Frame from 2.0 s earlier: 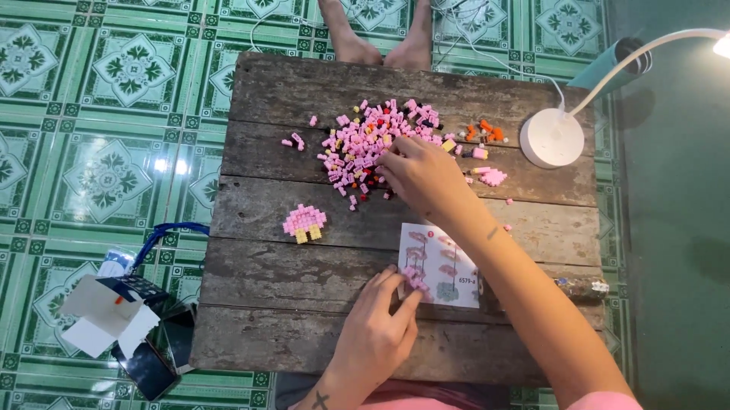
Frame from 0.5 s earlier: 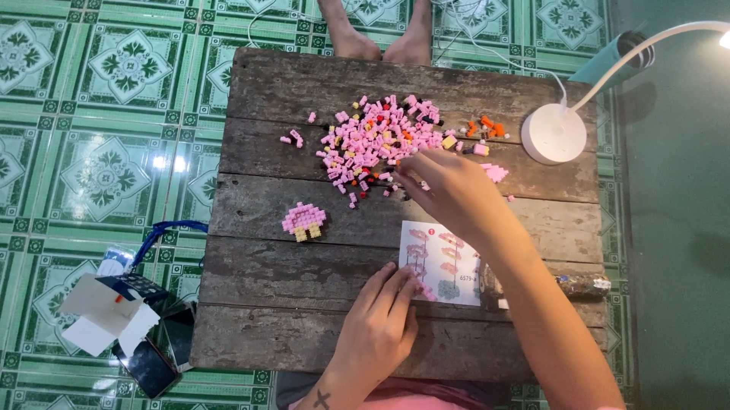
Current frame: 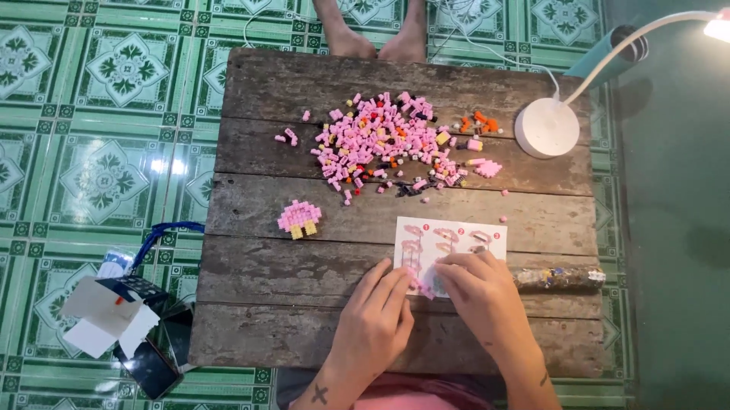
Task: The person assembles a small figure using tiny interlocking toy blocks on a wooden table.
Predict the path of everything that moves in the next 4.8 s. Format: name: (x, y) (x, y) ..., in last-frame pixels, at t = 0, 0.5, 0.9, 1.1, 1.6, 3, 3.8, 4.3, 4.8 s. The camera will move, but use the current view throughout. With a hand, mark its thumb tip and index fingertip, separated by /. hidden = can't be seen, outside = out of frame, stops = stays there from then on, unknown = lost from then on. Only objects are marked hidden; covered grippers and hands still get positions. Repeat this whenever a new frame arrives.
right hand: (444, 274)/(438, 269) (427, 277)/(423, 274) (425, 276)/(421, 272) (425, 276)/(420, 272) (421, 278)/(419, 273) (387, 199)/(390, 197) (423, 280)/(420, 274) stops

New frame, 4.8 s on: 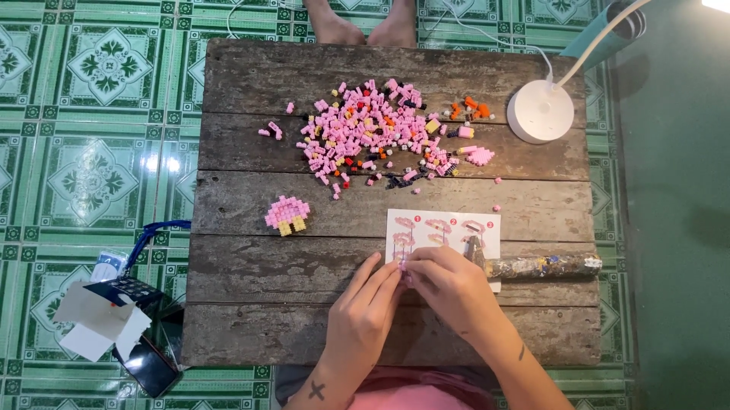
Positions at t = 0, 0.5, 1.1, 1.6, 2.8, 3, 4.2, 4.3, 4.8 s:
right hand: (412, 273)/(409, 266) (418, 225)/(416, 218) (423, 262)/(441, 268) (421, 272)/(421, 269) (419, 271)/(416, 271) (410, 274)/(428, 275) (402, 208)/(407, 209) (421, 238)/(422, 237) (422, 269)/(419, 265)

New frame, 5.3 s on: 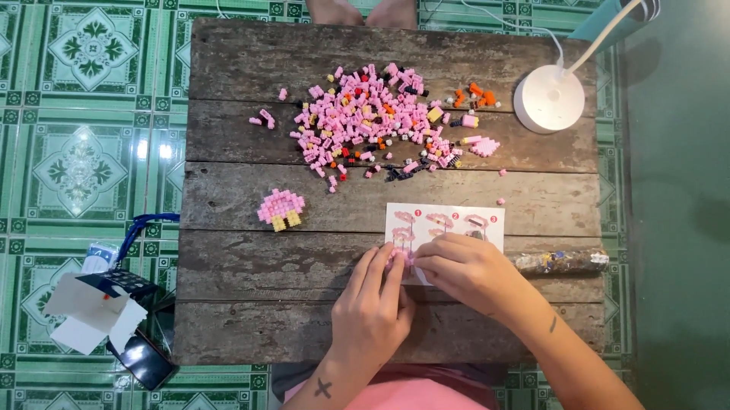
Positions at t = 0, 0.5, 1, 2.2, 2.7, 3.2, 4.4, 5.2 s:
flat pink block assembly: (403, 261) (401, 261) (405, 275) stops
left hand: (396, 286)/(401, 255) (399, 290)/(399, 257) (414, 288)/(399, 266) (403, 286)/(395, 268) (395, 284)/(396, 266) stops
right hand: (420, 267)/(420, 265) (419, 266)/(412, 262) (358, 161)/(362, 143) (369, 159)/(372, 157) (431, 276)/(431, 276) (419, 269)/(424, 274) (414, 271)/(414, 268) (420, 132)/(424, 135)

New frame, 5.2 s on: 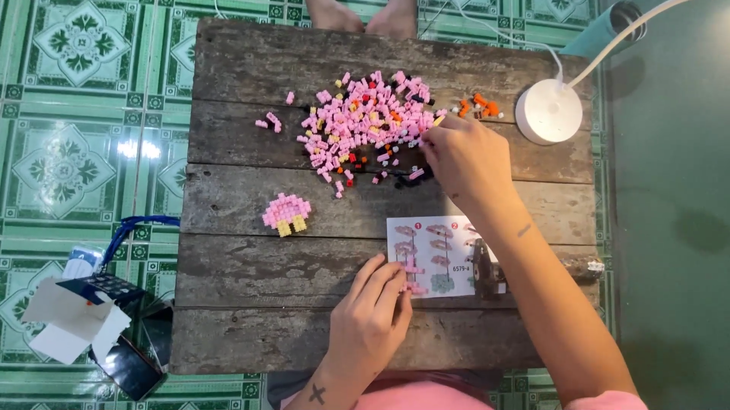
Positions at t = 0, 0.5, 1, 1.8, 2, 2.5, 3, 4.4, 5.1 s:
left hand: (404, 290)/(405, 276) (403, 290)/(400, 274) (404, 291)/(415, 273) (404, 289)/(415, 271) (405, 288)/(415, 271) (406, 288)/(414, 272) (397, 281)/(408, 257) (341, 168)/(347, 163) (426, 202)/(426, 186)
right hand: (426, 141)/(429, 143) (435, 253)/(441, 251) (438, 288)/(436, 286) (433, 286)/(426, 281) (433, 286)/(426, 282) (429, 281)/(427, 280) (418, 271)/(428, 269) (442, 199)/(440, 185) (437, 200)/(434, 183)

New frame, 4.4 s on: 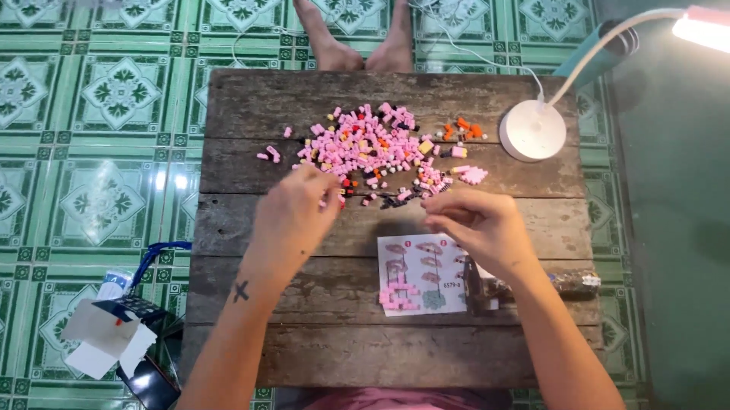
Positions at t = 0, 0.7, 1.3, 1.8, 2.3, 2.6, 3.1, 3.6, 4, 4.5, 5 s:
tiny pink block: hidden (415, 212) (414, 215) (415, 217) (416, 220) (421, 232) hidden hidden hidden hidden hidden
left hand: (334, 194)/(339, 190) (413, 222)/(413, 207) (414, 222)/(416, 206) (412, 225)/(416, 207) (414, 225)/(417, 210) (408, 232)/(420, 218) (389, 301)/(393, 290) (396, 301)/(395, 284) stops
right hand: (424, 219)/(421, 206) (422, 220)/(419, 204) (419, 219)/(415, 207) (418, 222)/(416, 209) (418, 225)/(418, 212) (422, 241)/(419, 227) (441, 302)/(438, 300) (423, 312)/(420, 303) (414, 309)/(412, 303) (413, 308)/(410, 301) (416, 303)/(412, 299)

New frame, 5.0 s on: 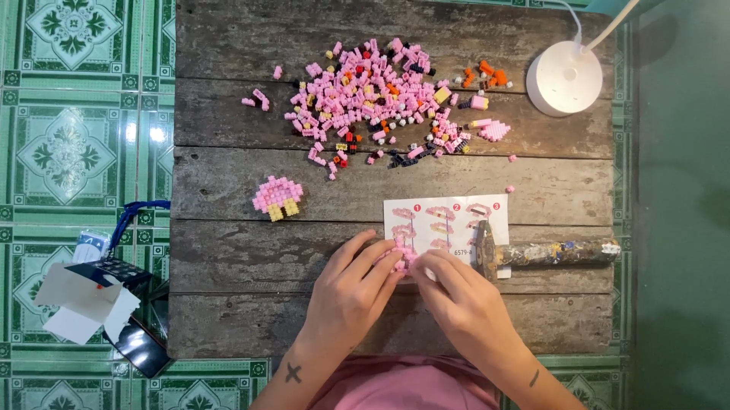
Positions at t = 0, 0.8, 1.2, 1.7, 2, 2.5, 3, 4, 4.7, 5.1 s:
flat pink block assembly: (401, 260) (394, 267) (401, 275) (461, 276) (446, 275) (406, 276) (396, 274) (404, 281) (414, 291) (414, 295)
pink block figure with yellow feet: (277, 196) (277, 196) (286, 205) (401, 280) (399, 282) (403, 290) (396, 289) (406, 287) (417, 293) (417, 298)
left hand: (398, 270)/(397, 252) (316, 228)/(309, 198) (294, 232)/(280, 190) (395, 300)/(398, 269) (399, 304)/(399, 266) (385, 286)/(386, 283) (371, 289)/(375, 282) (404, 294)/(401, 271) (428, 319)/(420, 276) (418, 304)/(420, 284)
right hand: (424, 273)/(419, 269) (418, 292)/(412, 282) (423, 293)/(423, 282) (481, 296)/(478, 290) (468, 295)/(464, 288) (432, 288)/(430, 284) (419, 284)/(417, 280) (428, 292)/(428, 292) (424, 290)/(423, 278) (421, 289)/(421, 280)

